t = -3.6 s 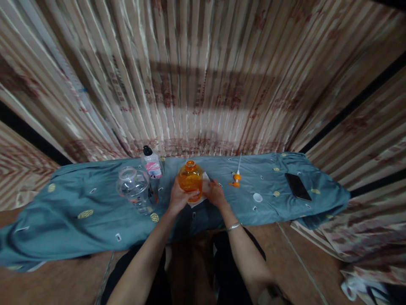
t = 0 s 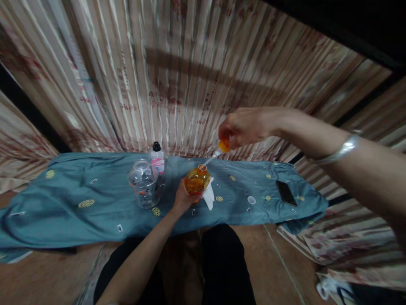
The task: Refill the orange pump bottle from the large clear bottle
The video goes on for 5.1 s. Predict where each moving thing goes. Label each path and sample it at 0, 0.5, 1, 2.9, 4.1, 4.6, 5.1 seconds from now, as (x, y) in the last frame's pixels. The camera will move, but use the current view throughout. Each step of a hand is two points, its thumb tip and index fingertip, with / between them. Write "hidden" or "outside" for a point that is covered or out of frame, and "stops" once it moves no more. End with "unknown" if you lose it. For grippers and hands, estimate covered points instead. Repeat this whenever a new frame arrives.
orange pump head with tube: (223, 146) (201, 163) (205, 163) (205, 161) (205, 163) (205, 162) (205, 159)
white tissue: (209, 195) (209, 195) (209, 195) (209, 195) (209, 195) (220, 174) (205, 165)
right hand: (231, 150)/(225, 148) (203, 169)/(200, 165) (204, 177)/(200, 162) (194, 173)/(197, 168) (213, 183)/(212, 177) (220, 176)/(217, 175) (204, 164)/(199, 165)

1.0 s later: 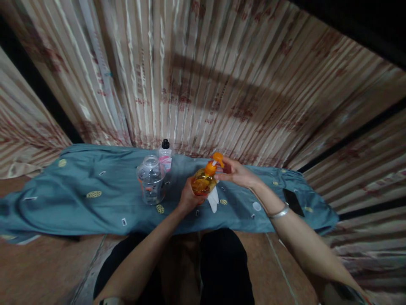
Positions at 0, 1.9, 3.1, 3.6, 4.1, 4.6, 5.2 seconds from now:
orange soap bottle: hidden (202, 183) (202, 182) (202, 182) (201, 185) (208, 186) (211, 186)
white tissue: (214, 198) (214, 198) (214, 197) (228, 176) (214, 166) (219, 170) (231, 177)
right hand: (213, 178)/(209, 163) (203, 173)/(205, 168) (219, 184)/(218, 179) (228, 179)/(224, 177) (213, 164)/(207, 165) (203, 173)/(212, 164) (208, 182)/(217, 178)

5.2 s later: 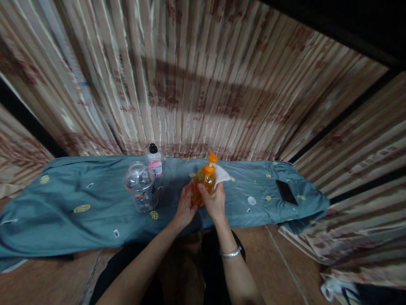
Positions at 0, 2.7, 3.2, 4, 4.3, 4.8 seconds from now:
orange soap bottle: (204, 186) (182, 175) (200, 173) (249, 170) (250, 171) (250, 173)
orange pump head with tube: (211, 162) (184, 149) (205, 150) (265, 150) (266, 151) (268, 153)
white tissue: (221, 175) (197, 197) (217, 203) (202, 196) (203, 198) (202, 200)
left hand: (199, 198)/(195, 180) (186, 183)/(175, 172) (204, 181)/(192, 169) (210, 202)/(209, 191) (196, 206)/(199, 210) (170, 206)/(169, 206)
right hand: (199, 182)/(208, 177) (196, 194)/(202, 195) (193, 187)/(206, 169) (238, 177)/(252, 174) unknown

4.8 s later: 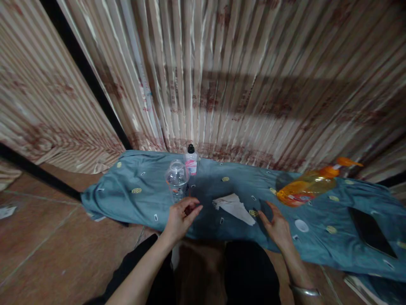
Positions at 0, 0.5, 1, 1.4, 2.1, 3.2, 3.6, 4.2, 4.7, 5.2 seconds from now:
white tissue: (234, 208) (234, 208) (234, 208) (230, 206) (227, 201) (242, 214) stops
small bottle with pink label: (191, 163) (191, 163) (191, 163) (191, 163) (191, 163) (221, 187) (226, 194) (234, 197) stops
small black cap: (191, 148) (191, 148) (191, 148) (191, 148) (191, 148) (231, 170) (235, 179) (245, 177) stops
left hand: (201, 205)/(200, 205) (203, 207)/(200, 204) (187, 207)/(184, 199) (219, 213)/(218, 204) (215, 216)/(205, 193) (223, 214)/(208, 184) (234, 208)/(218, 181) (241, 211)/(232, 190) (238, 213)/(228, 189) (237, 212)/(229, 189)
right hand: (260, 209)/(263, 201) (297, 221)/(307, 218) (253, 201)/(258, 191) (233, 196)/(234, 191) (232, 193)/(235, 188) (219, 180)/(228, 174) (224, 180)/(231, 177) (237, 181)/(235, 178) (241, 185)/(244, 173) (238, 186)/(243, 178)

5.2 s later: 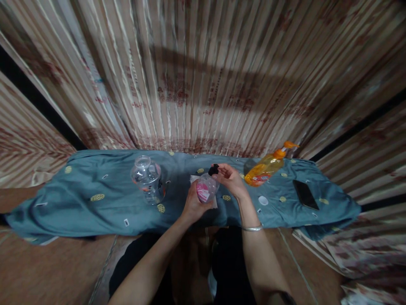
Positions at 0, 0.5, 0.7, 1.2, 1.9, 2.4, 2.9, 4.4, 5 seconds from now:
large clear plastic bottle: (148, 180) (148, 180) (148, 180) (148, 180) (148, 180) (148, 180) hidden (163, 163) (159, 171)
small bottle with pink label: (206, 187) (210, 187) (207, 185) (206, 180) (211, 179) (211, 175) (210, 178) (209, 175) (211, 174)
small black cap: (214, 169) (222, 165) (227, 172) (229, 185) stops
left hand: (212, 201)/(203, 181) (214, 202)/(205, 181) (212, 199)/(201, 179) (213, 194)/(198, 174) (215, 197)/(196, 175) (174, 209)/(166, 199) unknown
right hand: (210, 177)/(214, 169) (220, 170)/(216, 163) (219, 173)/(221, 171) (221, 188)/(225, 174) (205, 193)/(208, 183) (202, 187)/(209, 180) (201, 192)/(207, 182) (201, 188)/(206, 182) (202, 186)/(208, 179)

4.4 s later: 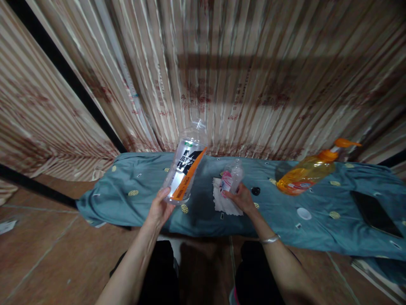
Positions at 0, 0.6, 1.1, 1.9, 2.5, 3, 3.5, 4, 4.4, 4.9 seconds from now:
large clear plastic bottle: (186, 164) (182, 172) (190, 180) (188, 182) (184, 180) (185, 180) (183, 179) (183, 179) (186, 176) (186, 176)
left hand: (172, 187)/(174, 178) (165, 181)/(173, 178) (172, 188)/(173, 183) (169, 186)/(170, 182) (156, 181)/(162, 178) (159, 181)/(163, 175) (167, 186)/(162, 175) (166, 183)/(161, 171) (172, 182)/(168, 172) (170, 180)/(165, 169)
right hand: (224, 191)/(230, 185) (225, 189)/(231, 182) (225, 190)/(230, 178) (227, 190)/(232, 176) (225, 190)/(230, 177) (224, 190)/(229, 177) (224, 190)/(229, 177) (223, 190)/(228, 176) (222, 189)/(227, 178) (221, 193)/(228, 180)

